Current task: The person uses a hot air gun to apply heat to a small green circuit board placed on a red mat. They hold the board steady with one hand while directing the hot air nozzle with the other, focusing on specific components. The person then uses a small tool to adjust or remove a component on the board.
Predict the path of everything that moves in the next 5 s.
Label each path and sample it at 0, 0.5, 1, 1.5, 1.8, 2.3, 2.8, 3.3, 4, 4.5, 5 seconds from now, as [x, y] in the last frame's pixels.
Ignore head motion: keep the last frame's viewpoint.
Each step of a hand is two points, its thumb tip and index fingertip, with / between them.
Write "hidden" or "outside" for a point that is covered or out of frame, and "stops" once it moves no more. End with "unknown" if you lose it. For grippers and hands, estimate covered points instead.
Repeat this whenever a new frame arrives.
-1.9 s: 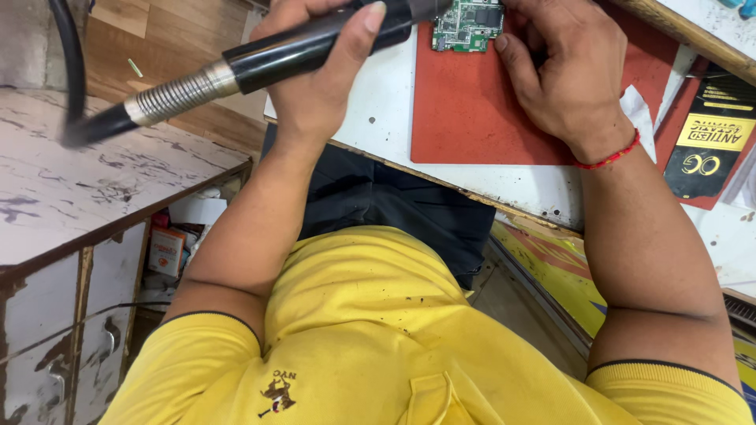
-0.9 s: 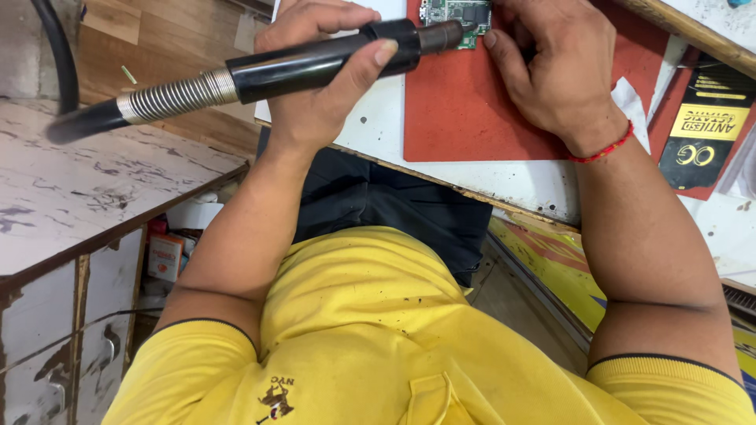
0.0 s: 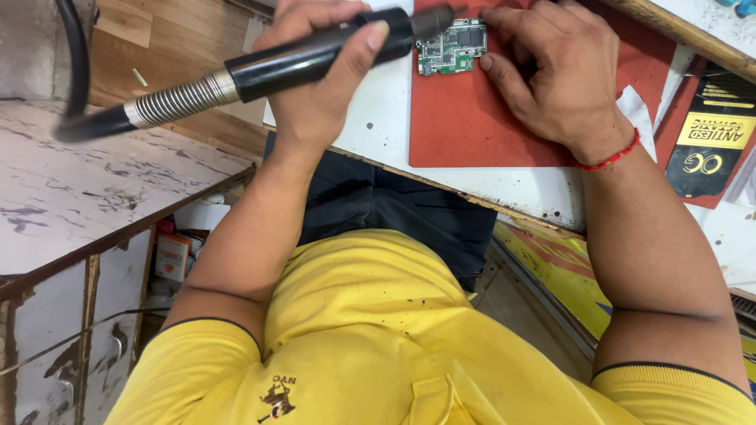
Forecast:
black hot air gun: [298, 63] [295, 67] [307, 76] [304, 80] [291, 61] [298, 73] [301, 80] [304, 78] [292, 69] [298, 66] [300, 67]
small green circuit board: [452, 46] [450, 46] [453, 29] [452, 24] [459, 33] [453, 35] [453, 31] [460, 28] stops
left hand: [387, 50]/[367, 28] [382, 47]/[362, 27] [386, 46]/[365, 25] [385, 44]/[363, 22] [383, 44]/[361, 22] [383, 48]/[362, 24] [379, 45]/[360, 24] [386, 55]/[368, 31] [371, 44]/[355, 28] [384, 56]/[369, 40] [387, 57]/[373, 37]
right hand: [492, 59]/[490, 28] [489, 57]/[487, 24] [494, 48]/[492, 19] [495, 46]/[498, 19] [499, 49]/[496, 17] [499, 52]/[495, 18] [498, 50]/[495, 20] [502, 48]/[503, 16] stops

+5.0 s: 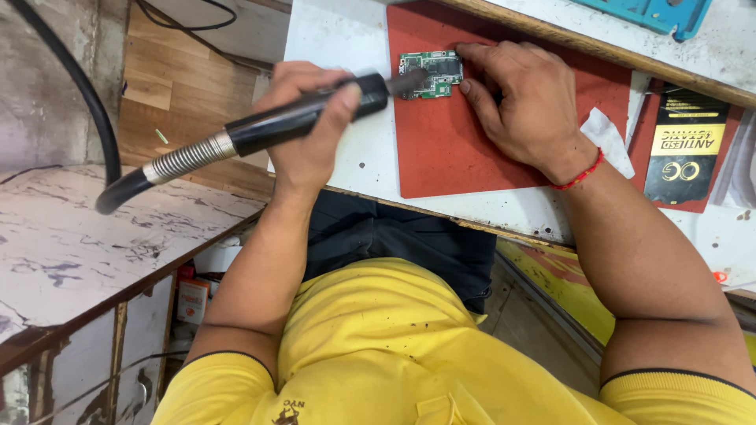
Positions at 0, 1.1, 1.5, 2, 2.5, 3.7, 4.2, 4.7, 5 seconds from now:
black hot air gun: [289, 120] [303, 130] [299, 120] [306, 132] [305, 139] [298, 127] [299, 134] [291, 129] [285, 119]
small green circuit board: [431, 73] [434, 73] [435, 76] [432, 72] [433, 70] [434, 75] [445, 62] [449, 68] [448, 74]
right hand: [464, 84]/[461, 56] [472, 85]/[468, 59] [471, 87]/[469, 57] [473, 87]/[469, 58] [469, 85]/[470, 57] [468, 86]/[473, 59] [458, 93]/[473, 37] [461, 97]/[471, 56] [460, 99]/[468, 58]

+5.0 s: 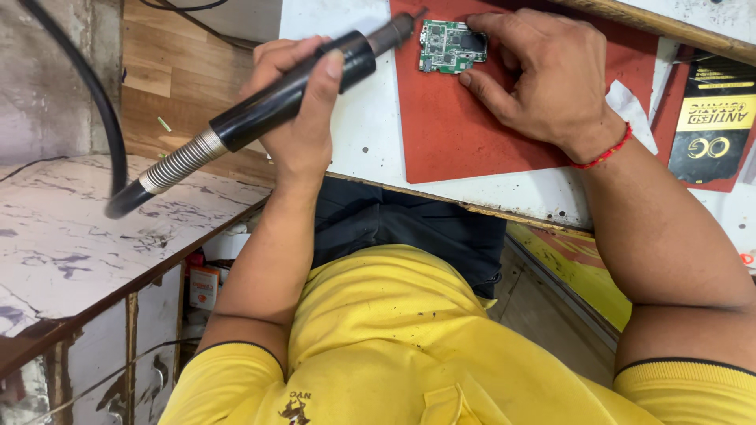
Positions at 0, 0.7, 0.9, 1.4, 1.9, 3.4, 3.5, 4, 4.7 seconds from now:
black hot air gun: [278, 103] [285, 110] [269, 91] [271, 103] [288, 111] [291, 105] [288, 98] [288, 96] [295, 101]
small green circuit board: [452, 47] [447, 51] [446, 33] [438, 37] [431, 49] [429, 52] [432, 55] [433, 52] [440, 55]
left hand: [350, 77]/[332, 60] [355, 86]/[339, 67] [341, 71]/[326, 58] [347, 79]/[333, 63] [355, 80]/[339, 60] [364, 84]/[346, 58] [362, 79]/[344, 55] [366, 82]/[342, 58] [371, 87]/[351, 62]
right hand: [465, 74]/[474, 28] [467, 74]/[474, 29] [469, 68]/[480, 17] [479, 56]/[479, 18] [477, 62]/[473, 30] [475, 62]/[472, 32] [474, 64]/[472, 33] stops

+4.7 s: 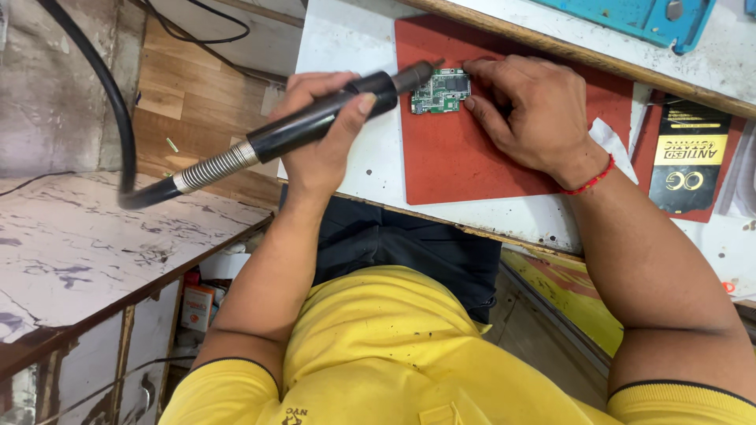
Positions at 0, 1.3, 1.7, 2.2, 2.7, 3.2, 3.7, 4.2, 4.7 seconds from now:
black hot air gun: [307, 125] [301, 130] [310, 137] [313, 137] [299, 125] [333, 147] [356, 130] [218, 26] outside
small green circuit board: [441, 91] [435, 89] [431, 85] [433, 87] [431, 88] [406, 102] [406, 102] [406, 102] [426, 106]
left hand: [377, 116]/[359, 93] [366, 110]/[348, 95] [373, 114]/[356, 93] [379, 120]/[360, 98] [370, 110]/[350, 90] [387, 133]/[368, 111] [301, 131]/[314, 103] unknown
right hand: [467, 102]/[467, 69] [465, 98]/[468, 71] [468, 98]/[466, 69] [465, 99]/[468, 71] [464, 98]/[466, 71] [455, 125]/[460, 77] [443, 134]/[441, 81] [464, 115]/[485, 49] [459, 125]/[459, 102]

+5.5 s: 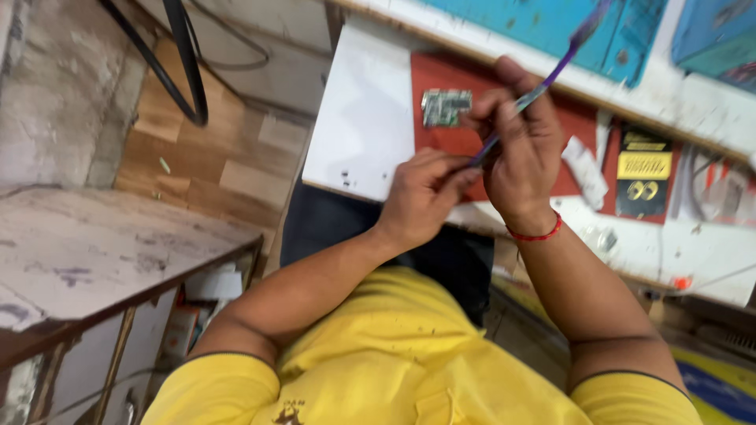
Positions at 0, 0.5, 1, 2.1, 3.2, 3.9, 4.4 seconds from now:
small green circuit board: [446, 107] [440, 107] [438, 109] [440, 93] [434, 106] [423, 96] [433, 91]
purple toothbrush: [537, 90] [435, 121] [447, 117] [433, 100] [430, 117] [416, 103] [435, 92]
left hand: [470, 167]/[468, 157] [425, 137]/[424, 89] [428, 136]/[417, 98] [432, 121]/[419, 74] [424, 131]/[411, 89] [417, 124]/[404, 80] [419, 126]/[407, 87]
right hand: [508, 107]/[504, 69] [470, 157]/[454, 120] [476, 163]/[457, 123] [477, 140]/[452, 101] [466, 153]/[441, 117] [462, 143]/[441, 104] [467, 144]/[448, 101]

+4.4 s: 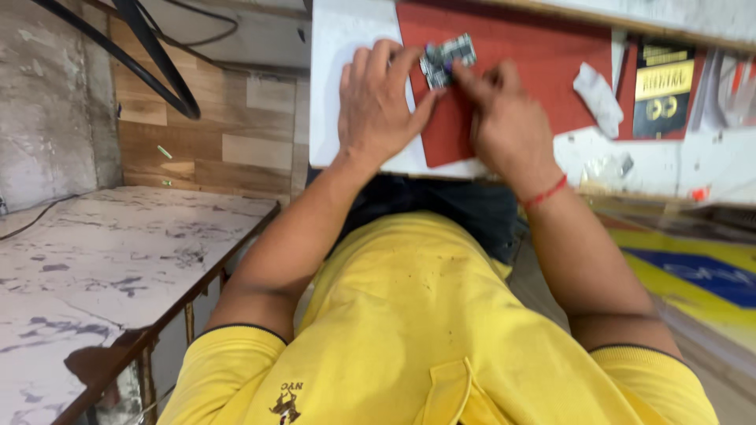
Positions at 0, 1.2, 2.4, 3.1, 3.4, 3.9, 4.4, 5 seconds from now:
small green circuit board: [448, 60] [437, 61] [445, 61] [442, 64] [440, 63] [436, 54] [438, 70] [432, 71]
purple toothbrush: [451, 65] [467, 60] [477, 56] [454, 66] [438, 80] [460, 78] [444, 76] [430, 92]
left hand: [436, 97]/[418, 59] [422, 103]/[409, 64] [428, 97]/[416, 59] [428, 101]/[413, 67] [424, 99]/[410, 64] [428, 94]/[407, 59] [425, 106]/[407, 72] [418, 101]/[404, 68]
right hand: [489, 105]/[464, 63] [483, 116]/[456, 74] [489, 112]/[471, 66] [477, 114]/[452, 72] [477, 111]/[454, 70] [486, 118]/[465, 72] [475, 115]/[449, 72] [473, 123]/[446, 82]

